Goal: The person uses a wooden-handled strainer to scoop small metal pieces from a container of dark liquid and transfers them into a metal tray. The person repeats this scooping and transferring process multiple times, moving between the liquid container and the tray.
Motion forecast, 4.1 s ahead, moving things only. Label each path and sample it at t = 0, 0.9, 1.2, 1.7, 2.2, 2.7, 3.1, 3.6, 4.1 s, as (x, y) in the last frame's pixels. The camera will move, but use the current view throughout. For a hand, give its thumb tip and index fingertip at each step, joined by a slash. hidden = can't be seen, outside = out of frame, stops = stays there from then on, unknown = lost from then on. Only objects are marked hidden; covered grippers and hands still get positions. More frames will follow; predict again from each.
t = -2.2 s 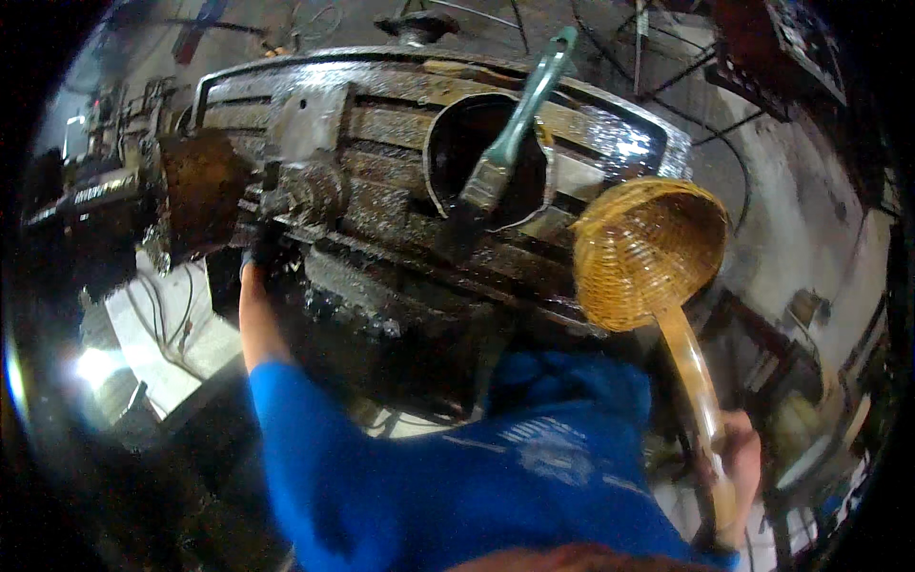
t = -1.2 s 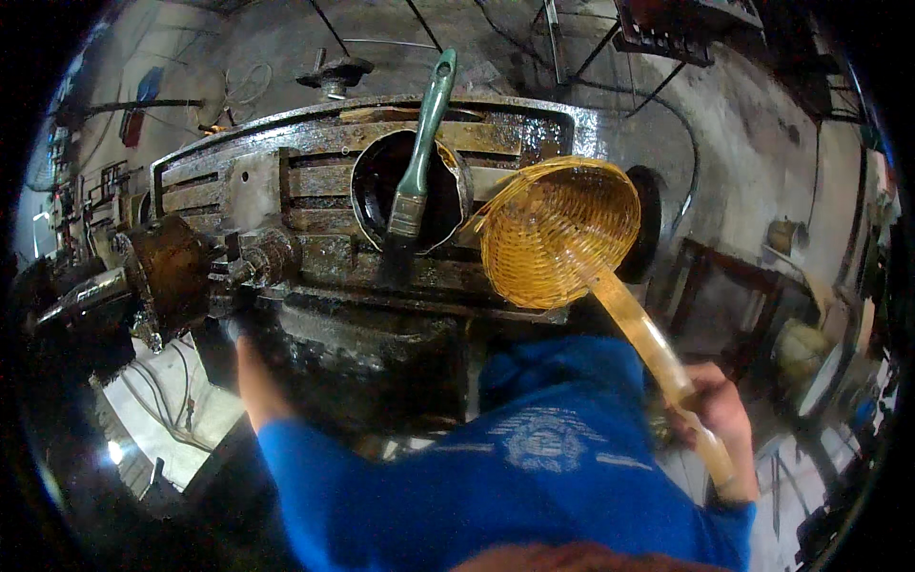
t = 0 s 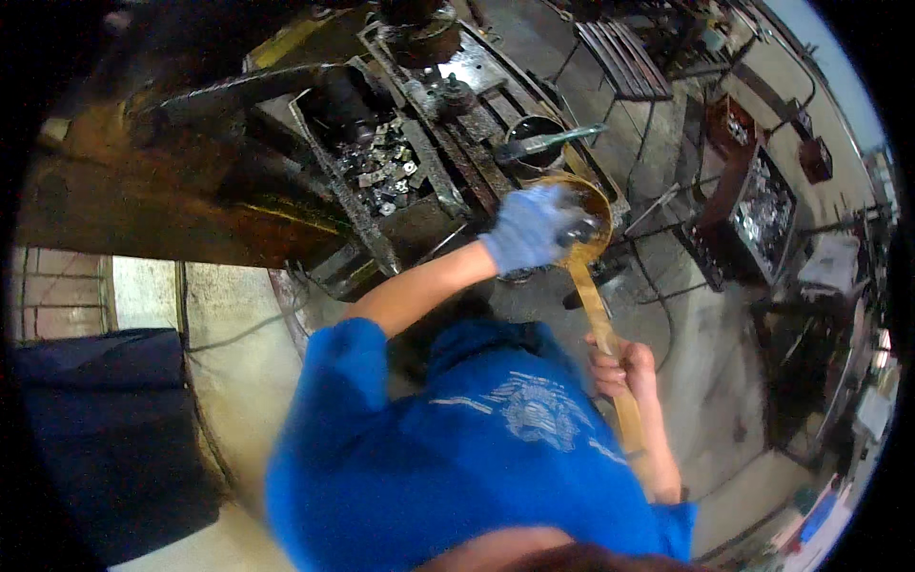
wicker strainer with wooden handle: (578, 252) (567, 258) (568, 273) (572, 290) (565, 290) (560, 279) (551, 271) (552, 262) (566, 277)
handful of square metal pieces: (579, 229) (553, 240) (557, 256) (560, 276) (550, 276) (547, 261) (541, 250) (541, 243) (556, 260)
left hand: (570, 235)/(579, 218) (348, 126)/(328, 125) (350, 131)/(337, 134) (355, 129)/(343, 129) (357, 126)/(346, 125) (358, 121)/(348, 121) (356, 119)/(347, 119) (345, 123)/(336, 122) (366, 128)/(359, 121)
right hand: (625, 342)/(592, 337) (625, 364)/(577, 366) (615, 368)/(574, 375) (607, 392)/(569, 395) (603, 380)/(564, 392) (593, 378)/(558, 381) (575, 371)/(541, 373) (582, 374)/(548, 369) (595, 371)/(561, 379)

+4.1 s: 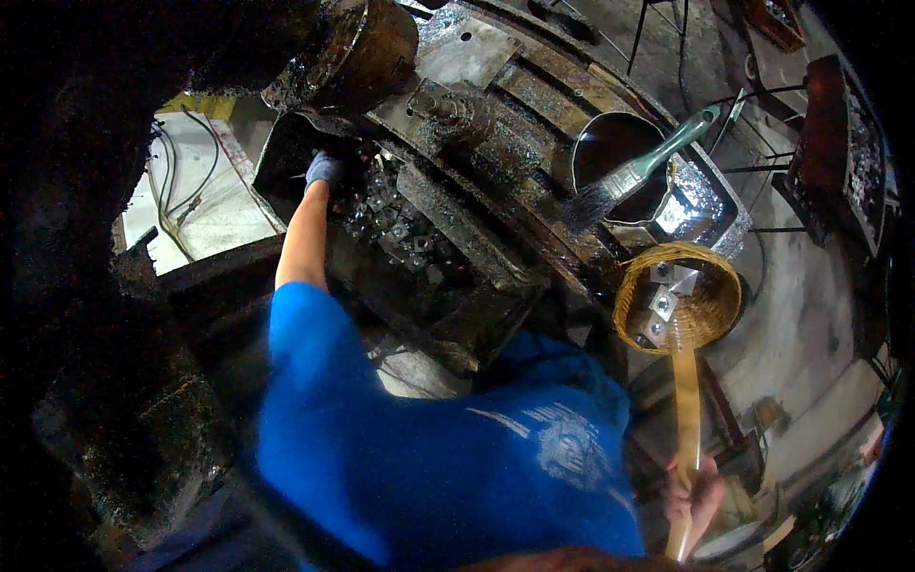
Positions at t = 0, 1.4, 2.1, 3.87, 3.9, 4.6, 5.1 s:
wicker strainer with wooden handle: (681, 325) (677, 330) (667, 334) (691, 359) (690, 359) (692, 324) (689, 325)
left hand: (359, 155)/(348, 147) (352, 149)/(339, 139) (344, 152)/(332, 141) (703, 318)/(727, 289) (701, 319)/(724, 286) (371, 137)/(357, 127) (366, 127)/(363, 121)
right hand: (710, 463)/(676, 463) (707, 471)/(672, 472) (686, 494)/(659, 477) (731, 473)/(699, 434) (732, 472)/(700, 434) (759, 467)/(712, 450) (750, 474)/(701, 454)

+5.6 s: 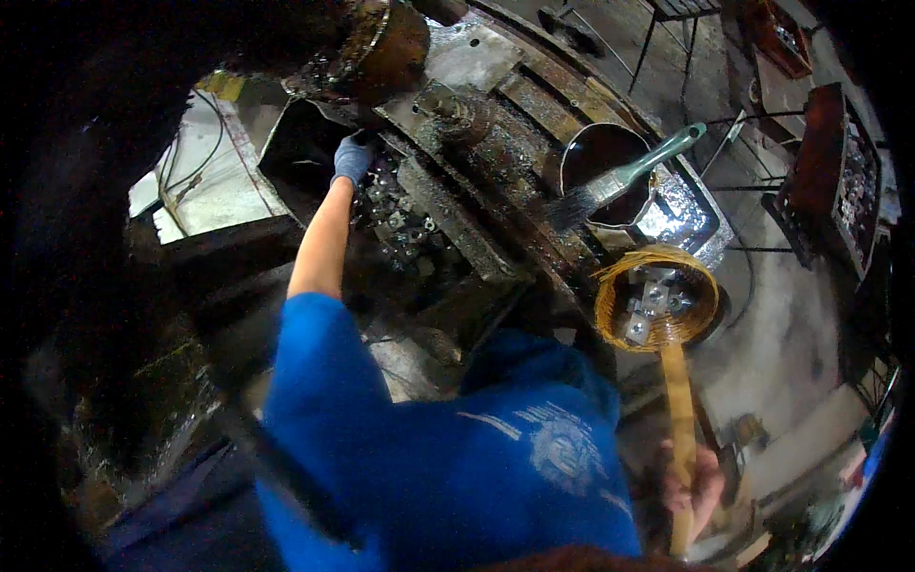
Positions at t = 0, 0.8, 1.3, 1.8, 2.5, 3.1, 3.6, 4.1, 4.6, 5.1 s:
handful of square metal pieces: hidden hidden hidden hidden (374, 162) (401, 223) (664, 306) hidden hidden hidden
left hand: (377, 139)/(372, 135) (385, 143)/(370, 131) (387, 160)/(371, 132) (383, 161)/(370, 143) (379, 157)/(368, 143) (439, 230)/(410, 202) (650, 324)/(687, 296) (368, 161)/(346, 138) (371, 137)/(363, 126) (369, 143)/(360, 134)
right hand: (717, 461)/(677, 441) (725, 464)/(678, 441) (709, 467)/(677, 437) (710, 467)/(673, 442) (701, 476)/(671, 441) (710, 471)/(678, 434) (729, 449)/(684, 428) (730, 465)/(692, 429) (717, 465)/(679, 447) (721, 457)/(674, 452)

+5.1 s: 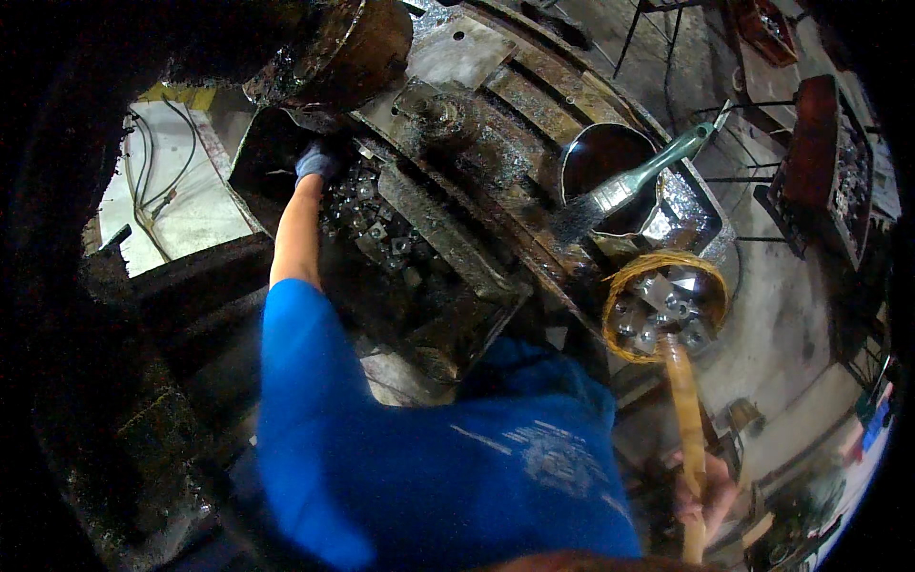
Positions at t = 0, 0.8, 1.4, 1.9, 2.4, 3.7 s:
wicker strainer with wooden handle: (669, 332) (664, 329) (672, 346) (681, 377) (671, 354) (672, 330)
handful of square metal pieces: hidden hidden (324, 198) (694, 322) hidden hidden
left hand: (349, 148)/(339, 139) (331, 146)/(315, 140) (340, 193)/(318, 177) (693, 340)/(710, 308) (398, 204)/(385, 179) (320, 193)/(321, 171)
right hand: (731, 462)/(683, 458) (728, 470)/(685, 453) (715, 480)/(680, 446) (718, 467)/(687, 443) (733, 464)/(693, 439) (740, 474)/(694, 448)

